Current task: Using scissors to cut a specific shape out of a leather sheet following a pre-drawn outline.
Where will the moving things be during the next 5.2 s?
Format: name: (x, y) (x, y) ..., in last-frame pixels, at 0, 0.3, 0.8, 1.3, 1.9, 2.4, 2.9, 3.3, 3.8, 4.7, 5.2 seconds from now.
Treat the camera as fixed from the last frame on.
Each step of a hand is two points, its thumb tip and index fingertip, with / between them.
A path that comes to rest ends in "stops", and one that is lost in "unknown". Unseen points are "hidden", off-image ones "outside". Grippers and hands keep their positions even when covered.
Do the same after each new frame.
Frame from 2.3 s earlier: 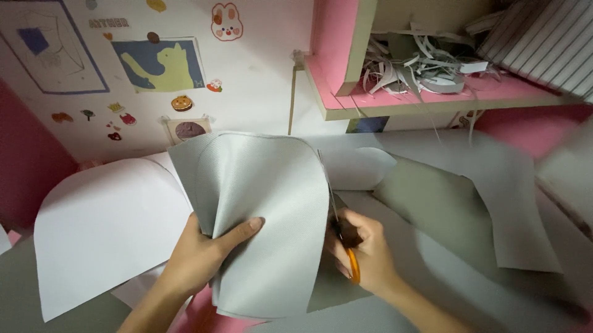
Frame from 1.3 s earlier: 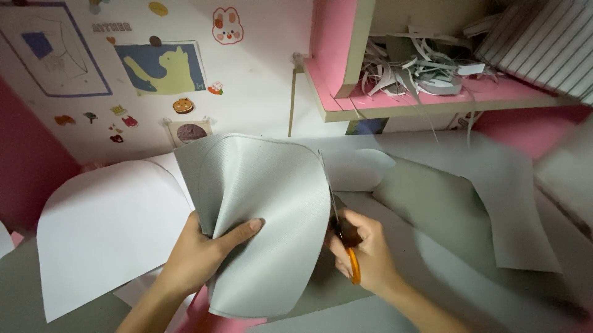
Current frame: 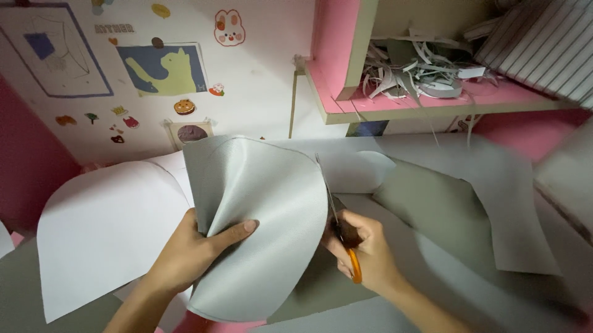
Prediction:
light grey leather piece with drawn outline: (257, 224) (256, 231) (253, 228) (248, 230) (230, 230) (237, 243) (235, 246) (230, 245) (229, 254) stops
orange-handled scissors: (339, 229) (341, 232) (338, 230) (336, 231) (329, 231) (330, 239) (330, 240) (329, 241) stops
left hand: (254, 225)/(244, 218) (250, 234)/(233, 218) (248, 230)/(229, 211) (242, 231)/(225, 212) (224, 231)/(215, 220) (230, 247)/(219, 219) (228, 249)/(215, 221) (223, 250)/(207, 221) (222, 258)/(214, 232) (224, 247)/(229, 241) (221, 245)/(219, 233)
right hand: (320, 236)/(330, 244) (321, 242)/(326, 244) (326, 244)/(339, 247) (317, 243)/(348, 251) (310, 249)/(331, 250) (313, 253)/(321, 254) (331, 258)/(332, 266) (328, 256)/(331, 266) (314, 262)/(339, 266) (313, 265)/(329, 263) (315, 260)/(331, 266)

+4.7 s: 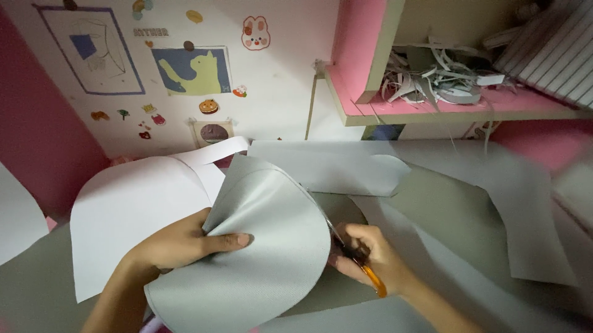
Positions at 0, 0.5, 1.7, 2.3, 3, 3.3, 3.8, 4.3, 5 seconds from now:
light grey leather piece with drawn outline: (250, 246) (248, 243) (239, 249) (250, 255) (252, 267) (251, 269) (264, 258) (264, 255) (260, 253)
left hand: (246, 237)/(249, 234) (243, 236)/(239, 226) (238, 236)/(235, 225) (245, 209)/(213, 230) (252, 215)/(260, 227) (253, 214)/(261, 230) (252, 207)/(211, 225) (252, 204)/(213, 225) (249, 202)/(210, 223)
right hand: (329, 261)/(344, 260) (330, 257)/(346, 263) (326, 261)/(347, 261) (358, 265)/(368, 267) (333, 262)/(359, 258) (330, 263)/(359, 259) (329, 263)/(361, 259) (329, 261)/(349, 264) (340, 263)/(341, 263)

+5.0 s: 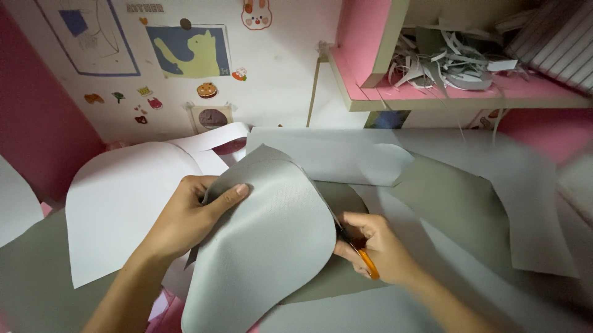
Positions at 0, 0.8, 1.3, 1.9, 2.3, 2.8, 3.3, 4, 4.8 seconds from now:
light grey leather piece with drawn outline: (259, 239) (270, 247) (259, 246) (260, 251) (260, 253) (252, 253) (255, 249) (255, 248) (246, 246)
left hand: (248, 186)/(208, 207) (261, 198)/(226, 221) (256, 195)/(218, 221) (264, 201)/(223, 228) (266, 206)/(226, 230) (255, 198)/(255, 224) (251, 188)/(213, 211) (259, 195)/(214, 215) (256, 196)/(210, 217)
right hand: (340, 250)/(342, 250) (346, 253)/(342, 251) (334, 248)/(343, 251) (332, 250)/(356, 252) (335, 247)/(357, 249) (331, 253)/(355, 252) (324, 255)/(344, 255) (327, 251)/(353, 253) (321, 253)/(339, 255)

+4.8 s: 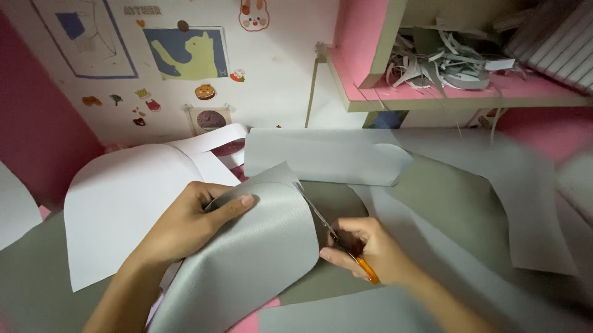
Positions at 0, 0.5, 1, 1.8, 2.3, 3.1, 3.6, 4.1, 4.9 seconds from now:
light grey leather piece with drawn outline: (245, 248) (246, 255) (242, 257) (236, 268) (238, 270) (232, 276) (238, 279) (236, 283) (232, 288)
orange-handled scissors: (337, 238) (339, 241) (337, 240) (338, 247) (335, 246) (334, 250) (333, 251) (331, 254) (333, 260)
left hand: (254, 198)/(208, 219) (266, 207)/(245, 239) (264, 209)/(235, 239) (268, 220)/(222, 237) (271, 222)/(228, 243) (267, 232)/(229, 254) (275, 237)/(243, 259) (273, 243)/(235, 258) (270, 253)/(227, 260)
right hand: (320, 254)/(339, 256) (328, 253)/(338, 258) (330, 255)/(337, 259) (329, 265)/(339, 267) (327, 261)/(351, 262) (327, 266)/(344, 266) (334, 268)/(355, 261) (337, 272)/(348, 270) (329, 277)/(339, 277)

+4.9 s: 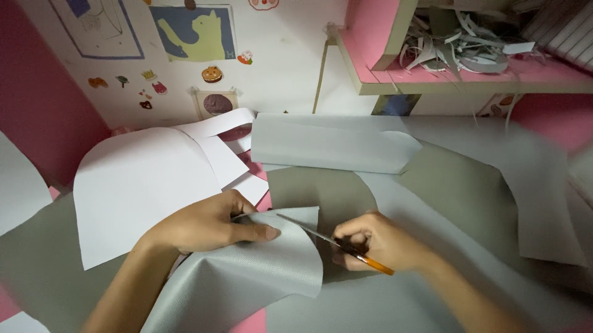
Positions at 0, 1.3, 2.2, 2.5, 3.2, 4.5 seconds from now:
light grey leather piece with drawn outline: (241, 268) (299, 183) (285, 190) (253, 158) (258, 160) (261, 160)
orange-handled scissors: (340, 245) (400, 183) (375, 190) (393, 185) (356, 219) (353, 218)
left hand: (278, 235)/(236, 241) (179, 183)/(270, 159) (299, 192)/(284, 174) (276, 168)/(243, 152) (274, 181)/(252, 158) (279, 184)/(253, 170)
right hand: (336, 261)/(345, 261) (371, 179)/(388, 177) (345, 200)/(355, 193) (364, 191)/(373, 177) (343, 234)/(332, 236) (334, 229)/(343, 232)

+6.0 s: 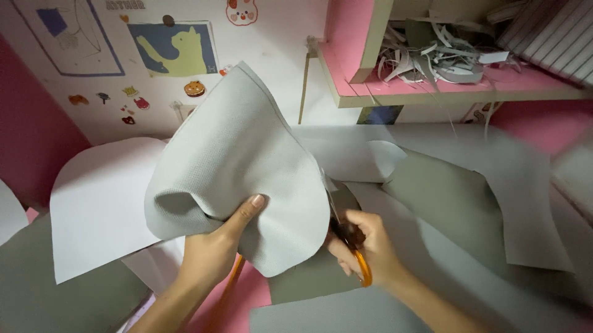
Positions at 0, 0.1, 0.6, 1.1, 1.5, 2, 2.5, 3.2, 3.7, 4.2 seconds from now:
light grey leather piece with drawn outline: (241, 174) (243, 176) (241, 173) (238, 172) (234, 172) (243, 177) (253, 188) (250, 185) (261, 194) (262, 197)
left hand: (259, 199)/(236, 179) (260, 202)/(242, 174) (258, 199)/(234, 178) (255, 198)/(235, 179) (251, 196)/(234, 168) (258, 201)/(240, 172) (266, 208)/(252, 177) (263, 204)/(248, 175) (273, 212)/(261, 175) (272, 214)/(264, 181)
right hand: (326, 246)/(345, 250) (323, 244)/(337, 249) (337, 251)/(351, 250) (339, 248)/(347, 247) (336, 251)/(343, 251) (329, 245)/(344, 251) (330, 240)/(344, 247) (349, 249)/(356, 247) (333, 242)/(335, 244) (332, 234)/(343, 244)

